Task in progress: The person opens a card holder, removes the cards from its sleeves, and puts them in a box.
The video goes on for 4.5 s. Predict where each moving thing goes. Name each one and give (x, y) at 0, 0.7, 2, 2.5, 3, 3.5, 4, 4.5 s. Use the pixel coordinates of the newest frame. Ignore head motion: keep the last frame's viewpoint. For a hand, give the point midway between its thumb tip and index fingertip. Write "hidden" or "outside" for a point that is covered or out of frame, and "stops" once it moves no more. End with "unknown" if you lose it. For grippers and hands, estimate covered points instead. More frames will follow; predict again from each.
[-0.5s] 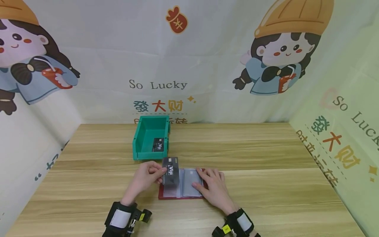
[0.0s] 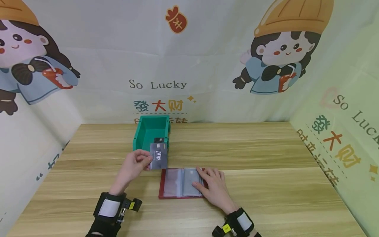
dark VIP card: (159, 156) (154, 142) (156, 137) (158, 140) (159, 141) stops
left hand: (150, 155) (144, 141) (147, 135) (151, 139) (152, 140) (153, 142) (154, 145) (153, 147)

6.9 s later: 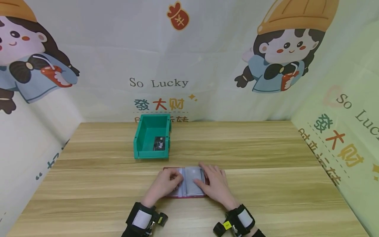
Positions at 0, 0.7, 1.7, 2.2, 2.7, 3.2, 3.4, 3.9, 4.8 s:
left hand: (179, 175) (179, 175) (181, 167) (177, 167) (169, 172) (167, 174) (165, 172) (164, 172) (179, 171)
right hand: (191, 168) (192, 170) (187, 175) (185, 176) (193, 172) stops

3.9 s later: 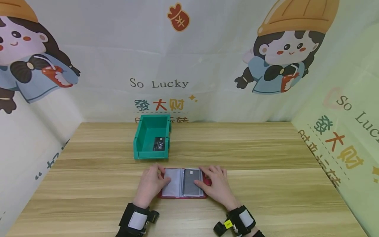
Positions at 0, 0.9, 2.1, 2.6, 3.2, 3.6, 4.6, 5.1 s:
black chip card: (191, 182) (191, 182) (191, 182) (191, 181) (190, 181) (188, 181) (179, 182) (176, 181)
left hand: (164, 173) (179, 171) (181, 172) (181, 172) (180, 173) (178, 173) (170, 173) (168, 172)

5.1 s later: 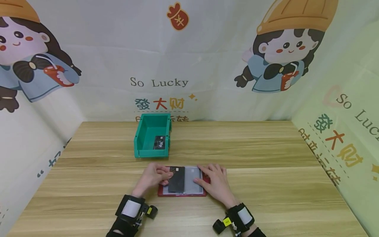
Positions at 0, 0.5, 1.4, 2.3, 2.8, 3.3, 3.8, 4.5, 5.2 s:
black chip card: (176, 179) (170, 176) (153, 154) (156, 139) (158, 139) (160, 140) stops
left hand: (168, 171) (162, 167) (145, 146) (146, 133) (151, 134) (154, 137) (156, 139) (157, 145) (157, 142)

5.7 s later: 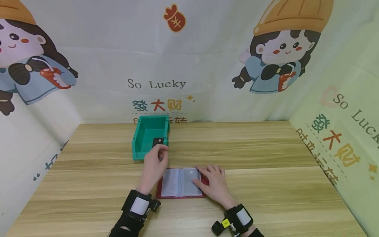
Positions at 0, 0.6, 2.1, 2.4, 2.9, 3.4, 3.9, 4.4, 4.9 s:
left hand: (165, 148) (176, 168) (176, 171) (180, 169) (180, 169) (171, 169) (164, 173) (161, 169) (164, 172)
right hand: (190, 170) (190, 168) (189, 174) (187, 176) (184, 178) (188, 171) stops

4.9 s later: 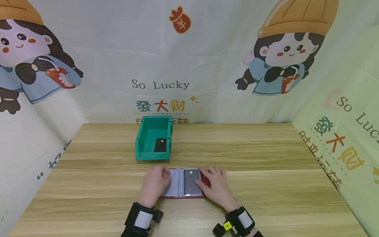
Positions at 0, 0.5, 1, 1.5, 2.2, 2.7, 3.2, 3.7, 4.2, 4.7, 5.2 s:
black chip card: (192, 182) (192, 182) (192, 182) (192, 182) (190, 182) (190, 182) (190, 182) (189, 182) (188, 182) (186, 182) (181, 182)
left hand: (166, 172) (176, 172) (177, 173) (179, 173) (180, 175) (180, 176) (180, 176) (181, 177) (180, 178) (178, 176) (173, 176)

